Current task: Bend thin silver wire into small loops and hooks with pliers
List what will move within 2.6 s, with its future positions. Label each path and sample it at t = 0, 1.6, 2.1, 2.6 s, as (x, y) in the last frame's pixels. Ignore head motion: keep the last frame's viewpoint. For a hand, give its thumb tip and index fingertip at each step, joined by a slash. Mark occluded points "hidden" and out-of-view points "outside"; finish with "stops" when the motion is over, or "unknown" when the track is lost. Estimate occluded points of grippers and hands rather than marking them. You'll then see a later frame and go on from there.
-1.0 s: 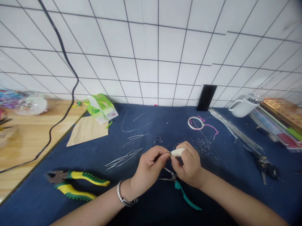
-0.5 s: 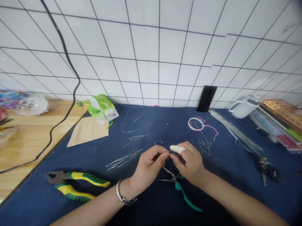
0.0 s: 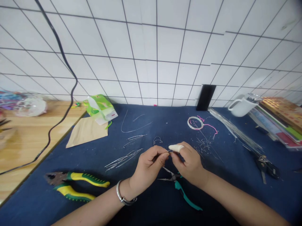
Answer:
bent thin silver wire piece: (169, 152) (129, 138) (101, 149) (77, 155)
yellow and green pliers: (75, 185) (75, 185) (99, 174) (119, 164)
left hand: (166, 155)/(168, 157) (123, 137)/(125, 137) (88, 148)/(97, 142) (57, 154)/(63, 145)
right hand: (174, 153)/(171, 148) (123, 205)/(123, 179) unknown

